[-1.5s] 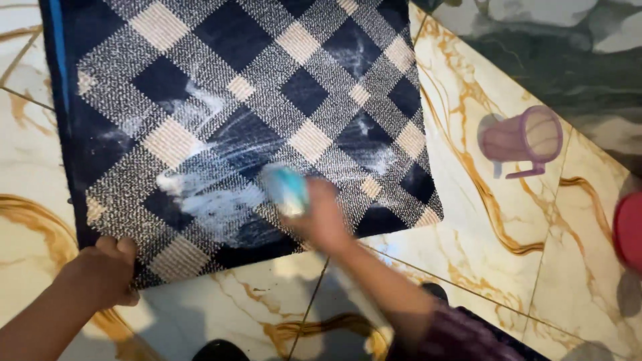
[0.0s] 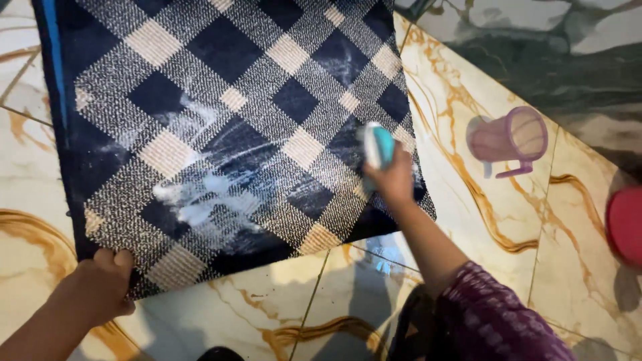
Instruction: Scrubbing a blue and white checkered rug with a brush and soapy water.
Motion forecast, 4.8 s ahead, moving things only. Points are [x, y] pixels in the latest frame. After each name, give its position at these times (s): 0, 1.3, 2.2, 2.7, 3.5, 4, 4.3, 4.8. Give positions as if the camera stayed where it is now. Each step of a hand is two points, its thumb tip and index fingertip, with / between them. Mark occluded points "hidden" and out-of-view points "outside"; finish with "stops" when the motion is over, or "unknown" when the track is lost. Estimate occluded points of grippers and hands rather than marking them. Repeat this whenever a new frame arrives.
white and teal scrub brush: [377, 147] [358, 167] [358, 167] [358, 167] [358, 167] [358, 167] [358, 167] [292, 155]
translucent purple plastic mug: [510, 138] [517, 147] [350, 81] outside outside [506, 162] [500, 164] [500, 164]
left hand: [130, 309]/[119, 268] [121, 275]/[124, 236] [272, 55]/[280, 56] outside/[304, 3] outside [264, 118]/[260, 110] [123, 189]/[117, 191] [135, 297]/[110, 254]
right hand: [365, 168]/[390, 145] [531, 163]/[520, 167] [382, 20]/[405, 58] outside outside [528, 163]/[500, 162] [520, 188]/[528, 198] [291, 180]/[299, 137]

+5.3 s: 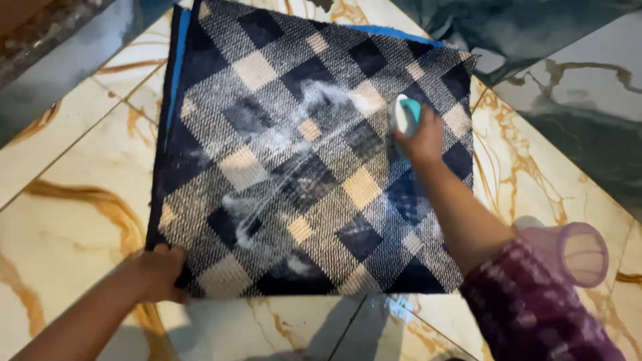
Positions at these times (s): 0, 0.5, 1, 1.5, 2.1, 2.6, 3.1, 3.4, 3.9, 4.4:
white and teal scrub brush: [405, 118] [404, 88] [448, 89] [453, 100] [406, 108] [256, 141] [389, 165] [391, 172] stops
left hand: [179, 299]/[167, 255] [187, 233]/[165, 193] [190, 230]/[168, 194] [184, 204]/[172, 190] [181, 192]/[168, 183] [181, 214]/[165, 187] [175, 183]/[146, 160] outside outside outside
right hand: [390, 131]/[412, 102] [391, 102]/[418, 75] [425, 92]/[456, 82] [435, 106]/[468, 98] [390, 124]/[419, 102] [257, 164]/[264, 122] [372, 182]/[398, 165] [376, 186]/[401, 178] stops

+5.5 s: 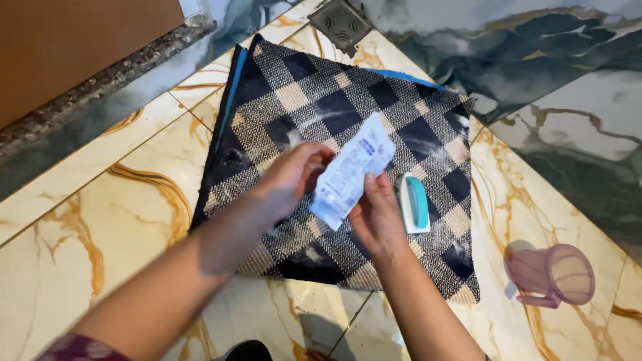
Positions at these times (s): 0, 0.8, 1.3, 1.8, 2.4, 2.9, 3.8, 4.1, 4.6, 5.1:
blue and white detergent packet: [352, 170] [360, 142] [367, 136] [356, 139] [360, 134] [358, 141] [535, 107] [472, 102] [470, 108] [459, 134]
left hand: [323, 151]/[332, 159] [311, 167]/[327, 168] [311, 166]/[327, 167] [310, 164]/[323, 165] [310, 162]/[326, 163] [314, 160]/[330, 161] [354, 39]/[373, 60] [384, 127]/[403, 124] [391, 126]/[408, 118] [396, 109]/[419, 104]
right hand: [370, 176]/[363, 160] [375, 149]/[377, 128] [379, 142]/[386, 119] [367, 144]/[378, 114] [369, 140]/[380, 112] [368, 145]/[382, 115] [548, 113]/[554, 96] [471, 102]/[476, 86] [474, 114]/[486, 95] [441, 152]/[455, 112]

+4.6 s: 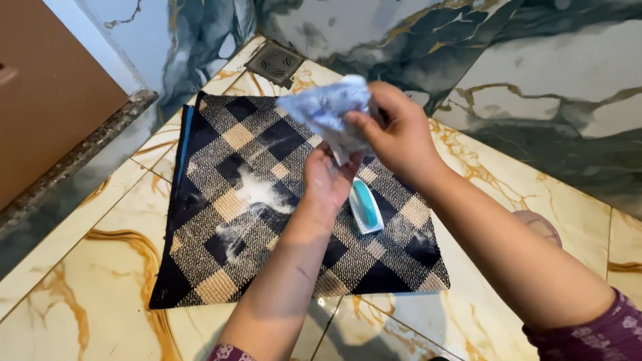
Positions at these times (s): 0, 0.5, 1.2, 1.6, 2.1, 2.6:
blue and white detergent packet: [330, 114] [326, 137] [344, 116] [392, 83] [435, 172] [461, 205]
left hand: [325, 144]/[339, 134] [320, 129]/[339, 120] [323, 137]/[339, 127] [321, 140]/[338, 136] [323, 151]/[337, 155] [358, 107]/[345, 108]
right hand: [351, 118]/[354, 100] [336, 155]/[337, 120] [356, 134]/[361, 91] [386, 111]/[398, 83] [439, 169]/[427, 170] [470, 198]/[455, 201]

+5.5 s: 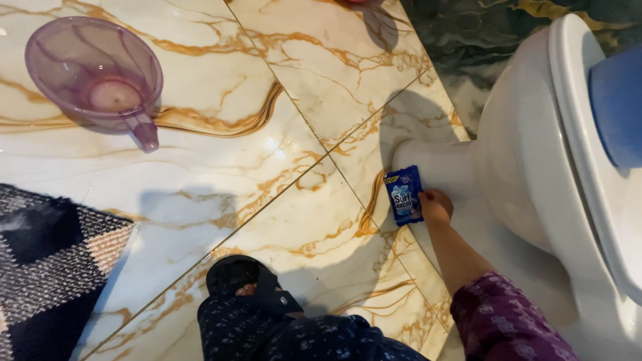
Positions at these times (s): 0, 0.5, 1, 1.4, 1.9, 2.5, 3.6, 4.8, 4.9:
translucent purple plastic mug: [97, 78] [97, 78] [88, 124] outside hidden hidden hidden hidden hidden
right hand: [422, 192]/[427, 191] [276, 126]/[269, 149] [116, 82]/[146, 109] unknown

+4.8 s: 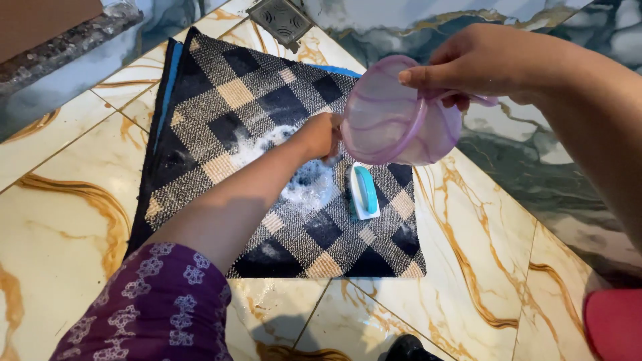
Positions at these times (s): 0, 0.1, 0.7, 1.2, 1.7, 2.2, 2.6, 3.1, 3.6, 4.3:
white and teal scrub brush: [363, 192] [363, 192] [363, 192] [363, 192] [363, 192] [363, 192] [363, 192] [360, 196] [349, 171] [364, 173]
translucent purple plastic mug: [400, 113] [403, 114] [395, 122] [341, 225] [334, 238] [344, 223] [337, 210] [328, 127] [383, 81] [120, 86]
left hand: [344, 128]/[345, 136] [342, 140]/[337, 142] [331, 104]/[341, 142] [328, 217]/[313, 219] [330, 234]/[314, 232] [335, 221]/[318, 223] [340, 189]/[321, 199] [331, 134]/[319, 139] [382, 124]/[373, 117] [114, 98]/[118, 107]
right hand: [405, 81]/[435, 102] [408, 82]/[438, 104] [422, 94]/[434, 114] [335, 243]/[325, 234] [295, 255]/[290, 242] [301, 239]/[301, 230] [315, 206]/[308, 200] [356, 188]/[363, 167] [346, 145]/[359, 132] [351, 193]/[380, 168]

